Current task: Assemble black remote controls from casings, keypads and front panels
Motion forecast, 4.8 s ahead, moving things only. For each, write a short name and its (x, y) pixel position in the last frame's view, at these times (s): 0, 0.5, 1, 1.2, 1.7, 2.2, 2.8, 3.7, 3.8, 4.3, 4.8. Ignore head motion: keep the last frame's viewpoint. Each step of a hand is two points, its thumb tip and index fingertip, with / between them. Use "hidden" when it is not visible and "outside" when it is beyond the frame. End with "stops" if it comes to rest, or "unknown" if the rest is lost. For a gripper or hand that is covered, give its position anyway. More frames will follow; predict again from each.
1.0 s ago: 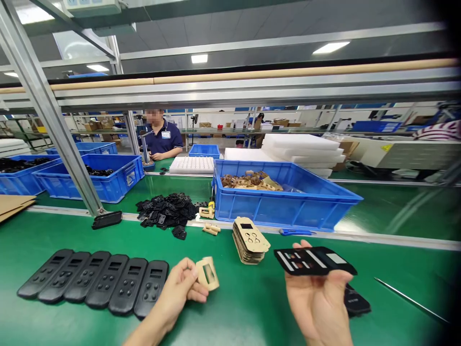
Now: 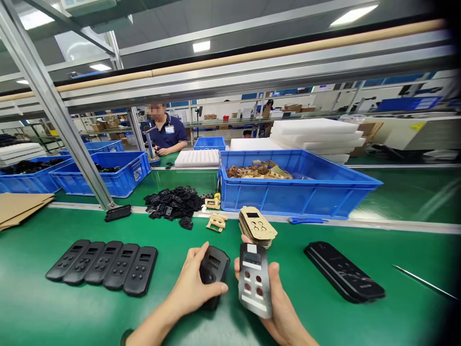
black remote casing: (213, 273) (218, 276) (221, 280) (221, 279) (220, 278) (221, 280) (222, 282) (331, 254) (333, 259) hidden hidden
black front panel: (254, 279) (250, 271) (221, 277) (221, 276) (220, 276) (221, 278) (222, 279) (331, 251) (333, 256) (349, 264) (349, 264)
black front panel: (257, 224) (257, 224) (257, 224) (257, 224) (257, 224) (257, 224) (257, 224) (257, 224) (257, 224) (254, 219) (228, 271)
left hand: (222, 286)/(209, 244) (217, 276)/(217, 256) (216, 270)/(219, 258) (216, 269)/(220, 259) (216, 270)/(220, 258) (222, 281)/(221, 259) (229, 292)/(222, 263) (225, 300)/(226, 267) (224, 298)/(228, 269) (214, 280)/(219, 258) (210, 260)/(207, 272)
right hand: (273, 259)/(245, 243) (251, 255)/(240, 242) (229, 268)/(226, 255) (229, 268)/(226, 255) (230, 268)/(227, 255) (230, 272)/(230, 254) (230, 271)/(229, 261) (331, 262)/(332, 241) (342, 264)/(341, 243) (266, 237)/(247, 226) (240, 261)/(233, 247)

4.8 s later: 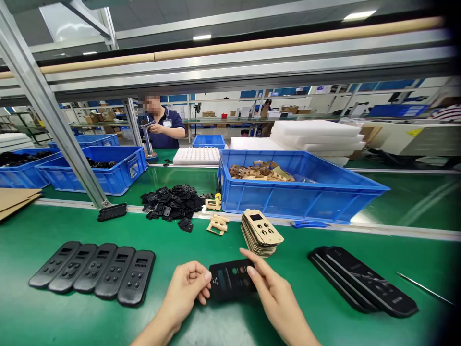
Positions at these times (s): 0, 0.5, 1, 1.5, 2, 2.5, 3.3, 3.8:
black remote casing: (136, 277) (136, 277) (136, 277) (166, 282) (221, 276) (225, 292) (228, 296) (227, 300)
black front panel: (233, 280) (238, 295) (295, 260) (261, 277) (270, 289) (249, 286) (229, 295) (228, 299)
tan backing paper: hidden (225, 294) (210, 213) (212, 209) stops
left hand: (215, 268)/(210, 279) (221, 280)/(219, 290) (216, 239)/(209, 219) (161, 303)/(164, 264) (223, 272)/(218, 249) (215, 271)/(222, 265) (219, 274)/(226, 265) (225, 285)/(227, 265)
right hand: (246, 269)/(238, 252) (233, 316)/(231, 270) (304, 256)/(287, 237) (270, 267)/(253, 253) (287, 272)/(253, 259) (250, 266)/(243, 250) (231, 279)/(229, 261) (231, 278)/(229, 258)

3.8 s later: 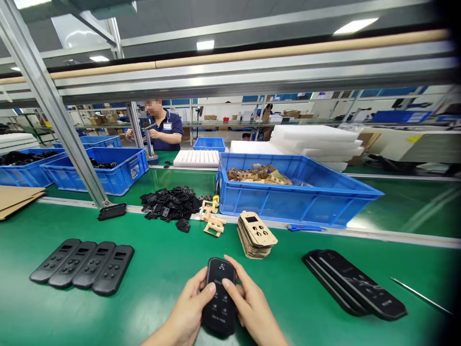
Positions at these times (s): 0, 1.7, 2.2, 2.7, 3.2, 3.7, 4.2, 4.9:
black remote casing: (220, 298) (225, 283) (339, 262) hidden hidden hidden hidden hidden
black front panel: (220, 296) (227, 282) (342, 260) (350, 275) stops
black front panel: (258, 230) (258, 230) (258, 230) (255, 228) (255, 229) (216, 288) (357, 252) (258, 263)
tan backing paper: hidden hidden hidden hidden hidden hidden (323, 253) (247, 290)
left hand: (218, 283)/(221, 265) (227, 303)/(216, 267) unknown
right hand: (225, 277)/(224, 258) (222, 287)/(236, 251) (350, 271)/(338, 246) (272, 247)/(251, 235) (269, 252)/(252, 239) unknown

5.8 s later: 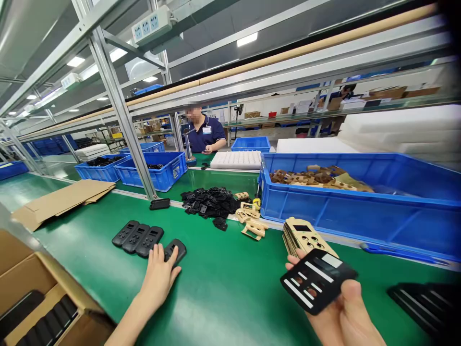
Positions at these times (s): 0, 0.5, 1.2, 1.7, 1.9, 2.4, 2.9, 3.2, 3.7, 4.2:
black remote casing: (174, 253) (201, 258) (264, 271) (265, 272) (265, 271) (266, 273) (266, 273) (268, 279) (274, 290) (266, 275)
black front panel: (318, 281) (330, 299) (270, 296) (270, 297) (269, 296) (268, 296) (267, 295) (268, 303) (275, 316) (265, 296)
right hand: (346, 270)/(306, 253) (372, 291)/(310, 255) (278, 275)/(275, 263) (278, 279)/(273, 265) (276, 280)/(272, 264) (273, 279)/(270, 268) (280, 272)/(271, 286) (278, 274)/(283, 299) (282, 272)/(278, 299) (270, 279)/(267, 274)

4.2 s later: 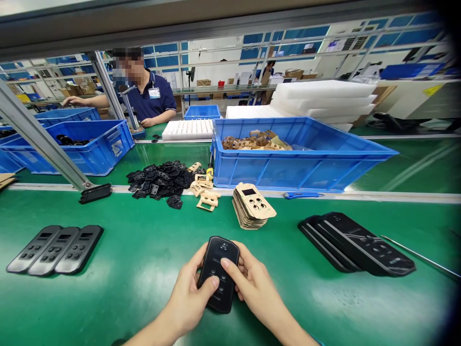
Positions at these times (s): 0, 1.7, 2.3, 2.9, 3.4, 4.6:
black remote casing: (79, 249) (79, 249) (79, 249) (79, 249) (79, 249) (97, 249)
black front panel: (218, 274) (365, 245) stops
black front panel: (256, 202) (251, 199) (226, 262) (280, 249) (283, 239) (272, 244)
tan backing paper: hidden hidden hidden (250, 251) (251, 250) (198, 191)
left hand: (223, 276)/(214, 241) (221, 281)/(221, 251) (208, 256)/(204, 261) (207, 258)/(202, 263) (233, 224)/(235, 197) (99, 263)/(95, 244)
right hand: (221, 255)/(219, 246) (270, 218)/(255, 198) (239, 248)/(229, 231) (307, 260)/(270, 220) (291, 239)/(259, 220) (291, 232)/(258, 219)

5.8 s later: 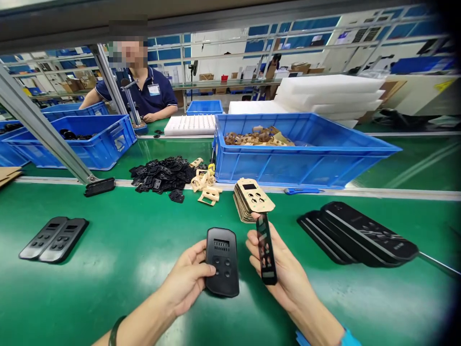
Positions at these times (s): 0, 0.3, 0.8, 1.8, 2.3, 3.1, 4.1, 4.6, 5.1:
black remote casing: (222, 261) (223, 260) (225, 259) (228, 262) (227, 258) (233, 253) hidden hidden hidden
black front panel: (266, 249) (256, 247) (228, 262) (228, 265) (226, 259) (225, 249) (392, 223) hidden hidden
black front panel: (256, 195) (256, 195) (256, 195) (256, 195) (256, 195) (256, 195) (251, 193) (227, 245) (221, 268)
left hand: (219, 274)/(220, 242) (221, 261)/(221, 242) (216, 252)/(222, 241) (225, 261)/(226, 238) (238, 273)/(230, 244) (227, 268)/(213, 234) (208, 256)/(213, 229) (206, 240)/(206, 244) (206, 245)/(206, 256)
right hand: (258, 233)/(255, 216) (257, 230)/(253, 218) (236, 244)/(231, 230) (233, 246)/(227, 234) (235, 242)/(232, 233) (220, 261)/(237, 221) (272, 209)/(248, 199) unknown

